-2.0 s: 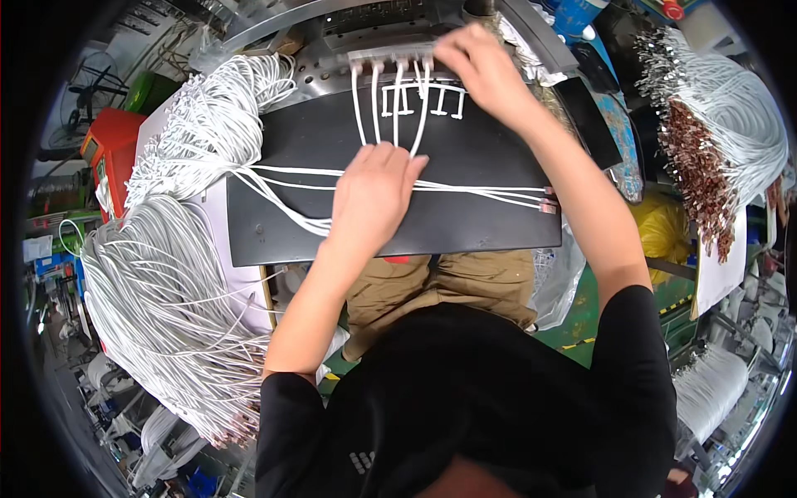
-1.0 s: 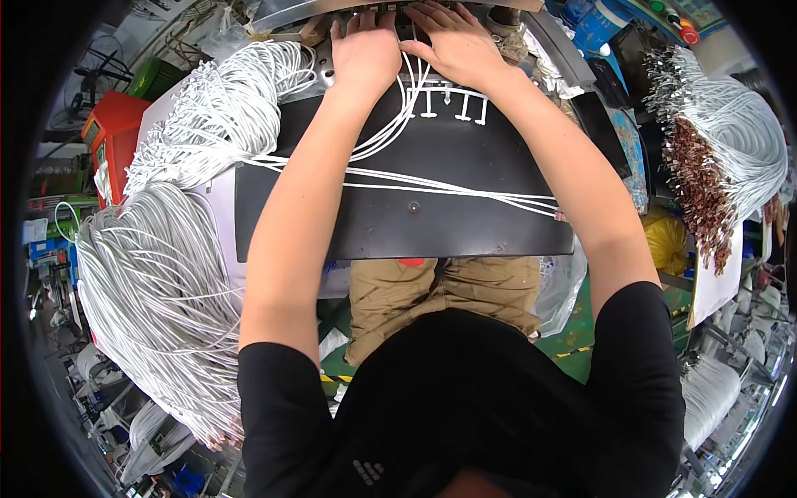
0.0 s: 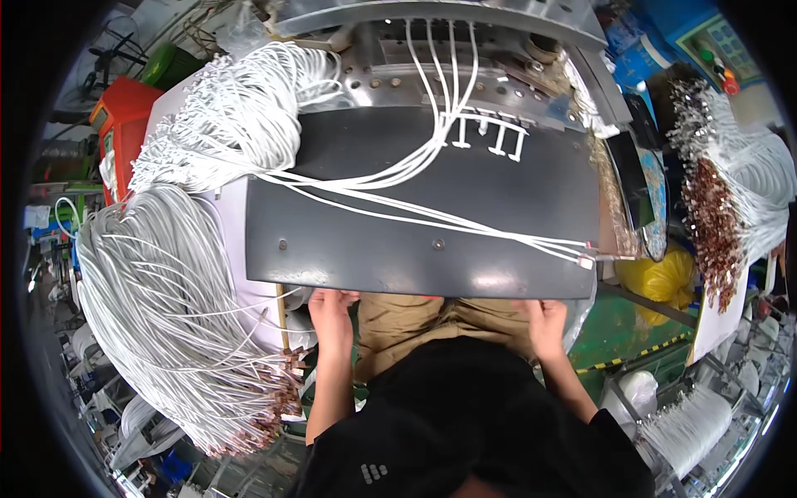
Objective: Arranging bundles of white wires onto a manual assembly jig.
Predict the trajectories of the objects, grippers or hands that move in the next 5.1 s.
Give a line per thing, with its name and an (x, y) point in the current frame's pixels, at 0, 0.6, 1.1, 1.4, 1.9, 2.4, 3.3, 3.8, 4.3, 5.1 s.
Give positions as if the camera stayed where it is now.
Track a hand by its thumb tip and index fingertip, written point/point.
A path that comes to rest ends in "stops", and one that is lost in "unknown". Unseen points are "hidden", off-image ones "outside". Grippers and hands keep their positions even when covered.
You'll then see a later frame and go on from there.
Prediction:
large tied white cable bundle: (137, 311) (137, 311) (137, 311) (137, 311) (137, 311) (145, 358) hidden hidden hidden (385, 145)
white plastic sprue: (483, 132) (483, 132) (483, 132) (480, 139) (584, 334) hidden hidden hidden hidden hidden
left hand: (330, 280)/(344, 284) (352, 285)/(364, 285) (370, 309)/(380, 306) (303, 132)/(266, 102) (288, 75)/(258, 53) (132, 310)/(96, 322) unknown
right hand: (529, 300)/(525, 299) (543, 286)/(536, 285) (488, 344)/(473, 344) (489, 171)/(482, 151) (574, 325)/(575, 331) (567, 283)/(569, 286) (640, 255)/(624, 258) unknown

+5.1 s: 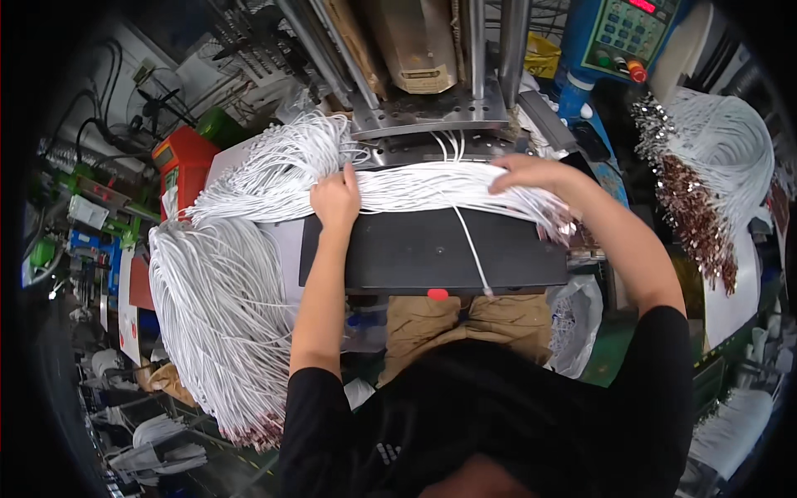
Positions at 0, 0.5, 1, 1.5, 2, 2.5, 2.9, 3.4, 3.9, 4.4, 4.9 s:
metal jig bar: (474, 157) (474, 157) (474, 157) (474, 157) (474, 157) (475, 147) (480, 158) (477, 160) (478, 168) (486, 170) (490, 173)
set of four white cables: (458, 231) (458, 231) (472, 186) (493, 180) (480, 204) (456, 209) (459, 208) (464, 212) (462, 212) (459, 215) (467, 215)
large tied white cable bundle: (398, 189) (406, 235) (416, 248) stops
left hand: (351, 169)/(343, 186) (418, 210)/(405, 209) (435, 198)/(435, 200) (467, 187)/(466, 179) (457, 228)/(454, 230) (475, 185)/(484, 187) (476, 184)/(480, 191) (483, 184)/(485, 194) (479, 185)/(479, 193) (474, 183)/(477, 196) (467, 179)/(471, 200)
right hand: (493, 197)/(482, 177) (496, 198)/(502, 200) (479, 210)/(487, 214) (532, 200)/(536, 191) (521, 188)/(521, 179) (478, 158)/(470, 150) (487, 175)/(482, 163) (492, 173)/(485, 165) (485, 186)/(480, 174) (487, 189)/(486, 177) (493, 191)/(491, 179)

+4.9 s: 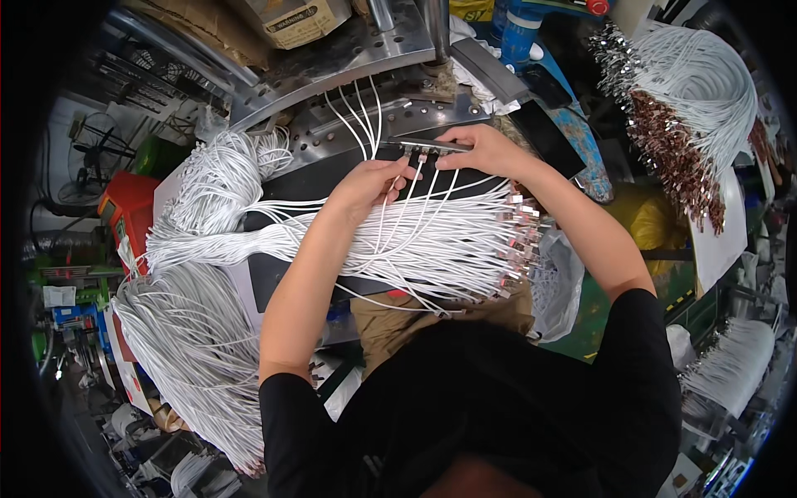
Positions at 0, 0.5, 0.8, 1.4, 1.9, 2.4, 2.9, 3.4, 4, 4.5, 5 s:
metal jig bar: hidden hidden hidden (366, 85) (415, 122) stops
metal jig bar: (433, 146) (429, 155) (428, 161) (428, 161) (420, 157) (394, 132) (367, 106) (340, 83) hidden hidden hidden
set of four white cables: (370, 142) (370, 142) (357, 148) (147, 182) hidden hidden hidden hidden hidden hidden hidden
set of four white cables: (413, 199) (422, 206) (428, 215) (428, 215) (421, 202) (352, 125) (368, 151) stops
white plastic sprue: hidden hidden hidden (364, 98) (409, 142) stops
left hand: (407, 157)/(417, 179) (415, 164)/(411, 184) (338, 101)/(361, 110) (129, 176)/(151, 174) (442, 226)/(434, 216) (376, 122)/(366, 124) (344, 108)/(335, 85) (336, 116)/(327, 112) (324, 305)/(335, 309) (326, 311)/(333, 312) (338, 309)/(359, 318)
right hand: (440, 165)/(437, 150) (446, 156)/(451, 144) (387, 72)/(389, 59) (377, 64)/(385, 54) (468, 164)/(465, 149) (367, 43)/(375, 42) (355, 103)/(356, 75) (382, 106)/(387, 88) (514, 292)/(513, 274) (517, 304)/(513, 286) (565, 229)/(563, 245)

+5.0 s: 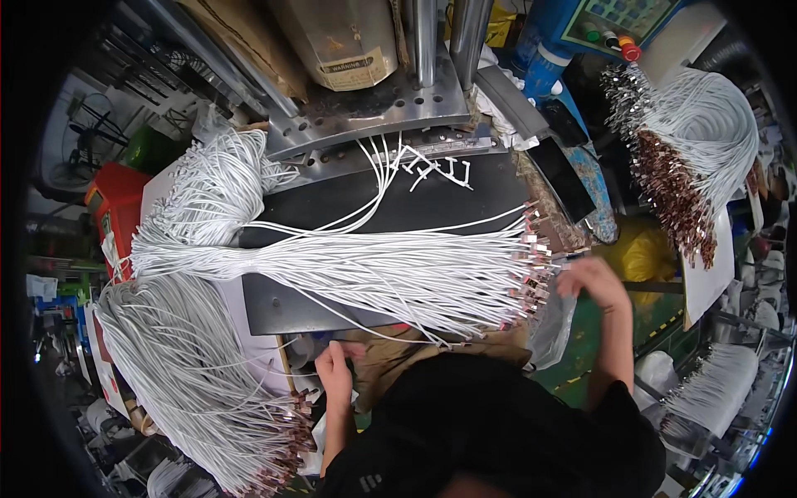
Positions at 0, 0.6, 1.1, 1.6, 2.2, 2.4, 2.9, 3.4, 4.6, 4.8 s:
metal jig bar: (438, 144) (438, 144) (438, 144) (438, 144) (438, 144) (438, 144) (438, 144) (423, 157) (438, 157) (435, 163)
set of four white cables: hidden hidden hidden (401, 202) (426, 205) (425, 192) (401, 268) (411, 222) (417, 231) (421, 228)
large tied white cable bundle: (361, 274) (361, 274) (382, 253) (373, 269) stops
white plastic sprue: (432, 168) (544, 209) hidden hidden hidden hidden hidden hidden hidden hidden
left hand: (335, 336)/(356, 345) (352, 219)/(337, 222) (392, 220)/(368, 237) (358, 215)/(356, 221) (399, 213)/(393, 214) (366, 202)/(366, 213) (451, 242)/(459, 251) (421, 163)/(432, 173) (428, 184)/(433, 195) (438, 200)/(437, 209)
right hand: (569, 267)/(564, 282) (569, 232)/(561, 224) (548, 278)/(563, 251) (451, 206)/(437, 181) (476, 198)/(470, 191) (488, 190)/(484, 187) (447, 190)/(429, 186) (454, 160)/(449, 138) (454, 170)/(448, 160) (451, 177)/(442, 166)

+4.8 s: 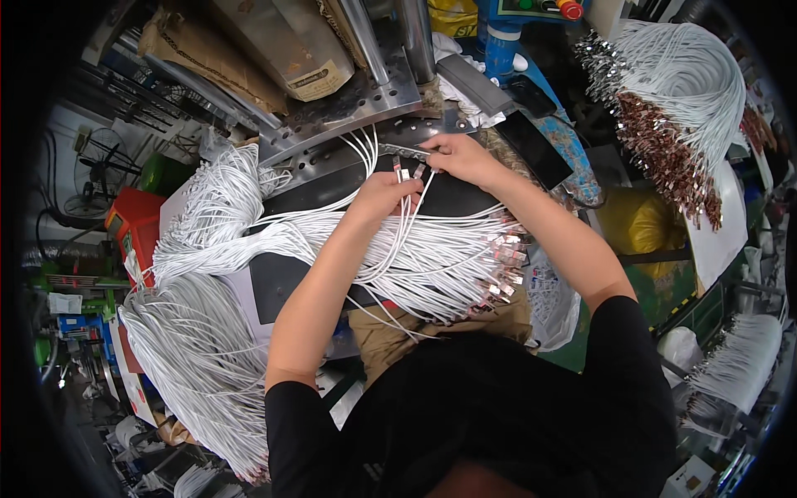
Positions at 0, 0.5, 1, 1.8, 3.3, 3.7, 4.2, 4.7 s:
metal jig bar: (410, 149) (413, 152) (425, 158) (420, 168) (386, 148) (368, 136) (345, 123) (322, 110)
set of four white cables: (406, 212) (405, 213) (411, 211) (420, 220) (389, 196) (357, 145) (369, 169) (355, 172)
left hand: (418, 184)/(419, 192) (415, 166)/(420, 178) (423, 163)/(425, 181) (393, 170)/(384, 174) (418, 218)/(409, 218) (379, 123)/(371, 133) (342, 122)/(334, 101) (332, 160)/(323, 146)
right hand: (429, 162)/(422, 153) (426, 165)/(423, 156) (429, 178)/(426, 163) (436, 160)/(442, 151) (424, 138)/(419, 126) (378, 58)/(378, 60) (350, 119)/(359, 97) (390, 127)/(391, 107)

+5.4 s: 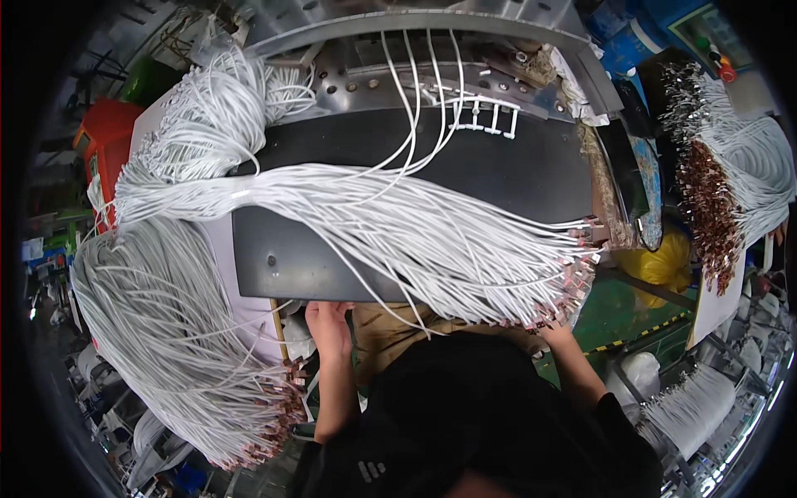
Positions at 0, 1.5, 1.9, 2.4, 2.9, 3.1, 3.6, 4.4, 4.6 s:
metal jig bar: (471, 97) (471, 97) (471, 97) (471, 97) (471, 97) (471, 97) (471, 97) (490, 98) (486, 101)
set of four white cables: hidden hidden hidden (453, 155) (496, 182) (474, 265) (461, 240) (456, 187) (460, 194)
large tied white cable bundle: (380, 224) (380, 224) (389, 229) (444, 295) stops
white plastic sprue: (482, 116) (607, 268) hidden hidden hidden hidden hidden hidden hidden
left hand: (320, 288)/(331, 291) (389, 138)/(359, 152) (458, 225)/(432, 208) (402, 158)/(393, 171) (481, 198)/(450, 222) (503, 255)/(511, 273) (490, 219)/(498, 231) (488, 138)/(491, 141) (500, 155)/(501, 162)
right hand: (524, 308)/(530, 292) (620, 268)/(608, 273) (591, 258)/(601, 238) (506, 159)/(497, 131) (574, 172)/(573, 160) (518, 214)/(510, 202) (516, 150)/(501, 154) (512, 129)/(500, 128) (514, 115)/(497, 118)

